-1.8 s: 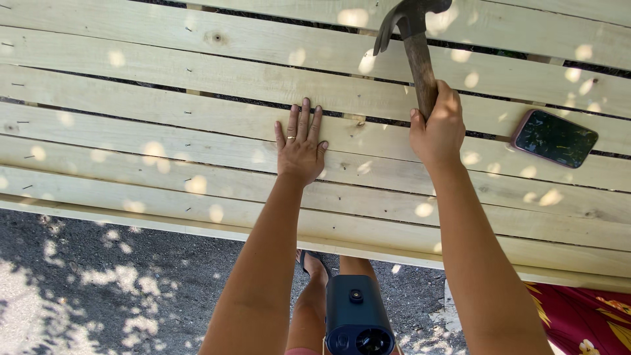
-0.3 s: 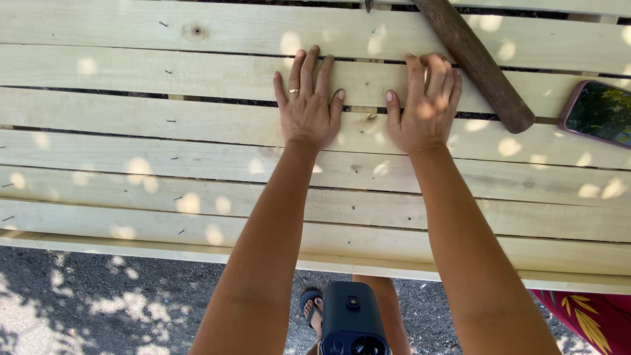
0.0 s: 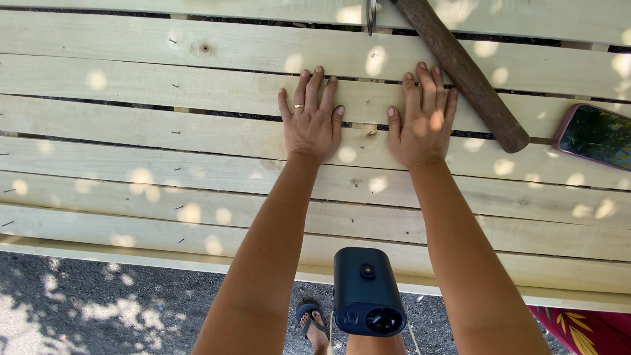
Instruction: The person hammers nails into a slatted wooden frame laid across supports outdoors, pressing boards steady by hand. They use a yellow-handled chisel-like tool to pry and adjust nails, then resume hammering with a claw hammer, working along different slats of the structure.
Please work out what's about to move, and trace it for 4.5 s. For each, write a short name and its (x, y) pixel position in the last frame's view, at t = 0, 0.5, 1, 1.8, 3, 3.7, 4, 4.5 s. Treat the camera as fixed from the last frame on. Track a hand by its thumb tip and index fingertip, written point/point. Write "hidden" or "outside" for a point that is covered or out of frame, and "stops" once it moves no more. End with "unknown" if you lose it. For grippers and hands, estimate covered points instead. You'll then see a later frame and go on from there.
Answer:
claw hammer with wooden handle: (452, 57) (452, 57) (452, 57) (452, 57) (454, 95) (486, 147) (486, 160) (483, 163)
yellow-handled chisel: hidden outside (260, 14) (289, 88) (352, 120) (358, 113) stops
left hand: (340, 107)/(332, 77) (335, 103)/(325, 72) (259, 29)/(266, 9) (320, 103)/(319, 95) (348, 140)/(346, 134) (352, 135)/(350, 128) stops
right hand: (393, 108)/(407, 77) (393, 110)/(407, 79) (353, 50)/(350, 32) (339, 117)/(336, 108) (431, 136)/(428, 139) (485, 213)/(495, 171) (495, 226)/(505, 186) (491, 230)/(503, 195)

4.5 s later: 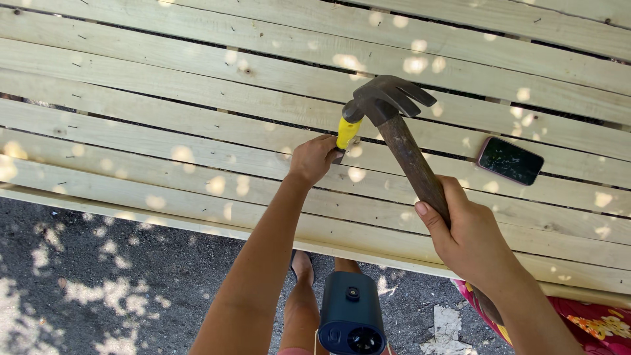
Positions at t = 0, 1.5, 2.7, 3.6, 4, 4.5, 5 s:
claw hammer with wooden handle: (412, 166) (409, 169) (420, 169) (422, 177) (417, 185) (393, 204) (395, 203)
left hand: (339, 153)/(339, 146) (354, 149)/(353, 130) (354, 150)/(353, 132) (354, 152)/(353, 134) (353, 152)/(352, 134) (351, 159)/(348, 140) (350, 158)/(346, 140)
right hand: (415, 204)/(426, 188) (415, 206)/(427, 194) (420, 209)/(433, 194) (422, 218)/(434, 199) (416, 216)/(418, 206) (381, 209)/(383, 213) (392, 215)/(399, 214)

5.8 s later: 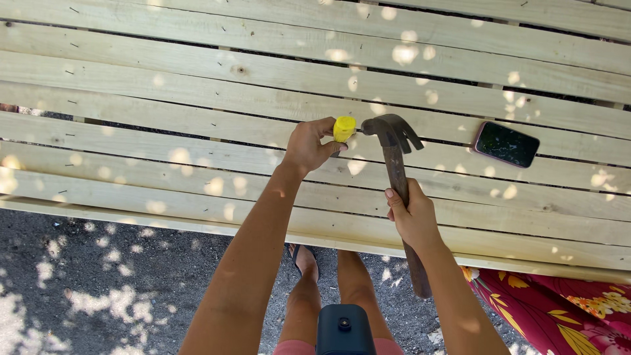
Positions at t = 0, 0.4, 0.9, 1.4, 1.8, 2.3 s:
claw hammer with wooden handle: (399, 185) (376, 187) (373, 180) (392, 177) (391, 167) (394, 143)
yellow-handled chisel: (342, 133) (341, 133) (340, 130) (296, 41) (270, 106) (260, 95)
left hand: (347, 148)/(343, 130) (346, 148)/(342, 129) (345, 147)/(343, 128) (303, 53)/(296, 35) (243, 108)/(251, 109) (245, 104)/(244, 108)
right hand: (386, 189)/(392, 194) (366, 189)/(374, 193) (364, 182)/(373, 186) (382, 174)/(385, 186) (380, 166)/(383, 175) (380, 149)/(386, 149)

